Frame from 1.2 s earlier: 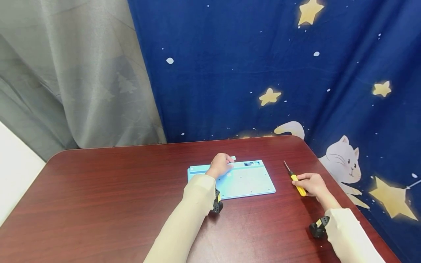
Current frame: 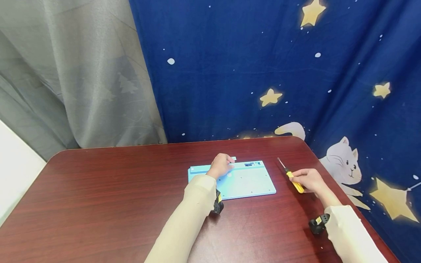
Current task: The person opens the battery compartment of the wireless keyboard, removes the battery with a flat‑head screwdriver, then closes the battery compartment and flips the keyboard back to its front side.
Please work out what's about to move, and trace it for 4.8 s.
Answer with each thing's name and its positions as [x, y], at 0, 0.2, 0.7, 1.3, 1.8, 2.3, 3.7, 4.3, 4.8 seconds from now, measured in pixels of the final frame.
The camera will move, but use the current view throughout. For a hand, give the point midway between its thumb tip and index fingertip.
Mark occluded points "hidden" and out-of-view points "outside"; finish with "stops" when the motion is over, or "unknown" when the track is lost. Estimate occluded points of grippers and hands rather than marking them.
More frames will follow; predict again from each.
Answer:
yellow-handled screwdriver: [290, 175] [288, 173] [283, 171] [277, 168] [276, 167] [275, 166] [271, 157] [269, 155] [263, 152]
right hand: [289, 179] [287, 178] [282, 174] [276, 170] [276, 169] [275, 167] [271, 157] [269, 154] [262, 151]

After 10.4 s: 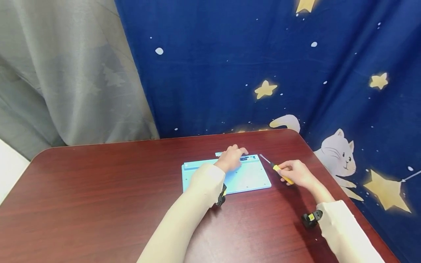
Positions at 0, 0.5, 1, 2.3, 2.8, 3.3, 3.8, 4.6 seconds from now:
yellow-handled screwdriver: [276, 168] [281, 169] [285, 175] [284, 176] [280, 160] stops
right hand: [275, 171] [281, 174] [285, 178] [285, 179] [278, 171] [259, 170] stops

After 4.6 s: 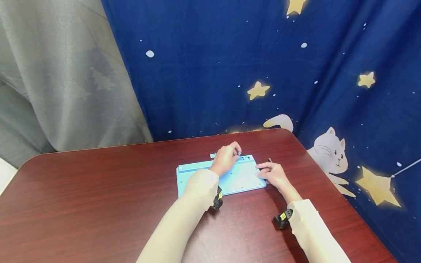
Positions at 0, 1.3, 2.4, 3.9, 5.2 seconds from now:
small dark battery: [237, 153] [222, 151] [203, 155] [203, 158] hidden
left hand: [235, 155] [219, 152] [200, 156] [201, 157] [202, 164]

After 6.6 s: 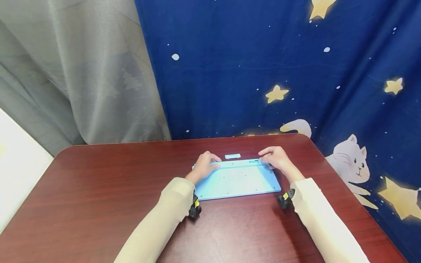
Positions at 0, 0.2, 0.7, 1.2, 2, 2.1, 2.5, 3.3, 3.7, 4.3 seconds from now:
light blue battery cover: [233, 156] [233, 156] [233, 156] [233, 156] [231, 155] [231, 156] [231, 156] [234, 152] [240, 150] [249, 152]
right hand: [257, 158] [252, 154] [242, 148] [237, 147] [232, 153] [232, 154] [232, 155] [234, 152] [240, 150] [250, 151]

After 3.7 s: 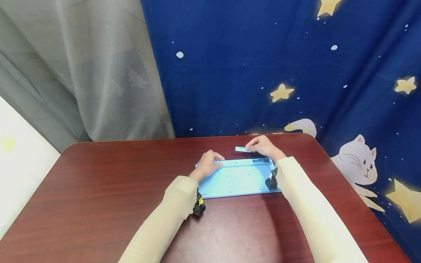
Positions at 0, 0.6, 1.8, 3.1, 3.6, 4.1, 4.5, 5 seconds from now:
light blue battery cover: [243, 150] [253, 151] [262, 159] stops
right hand: [244, 149] [254, 150] [262, 158] [258, 158] [255, 158] [255, 159] [256, 159] [258, 157]

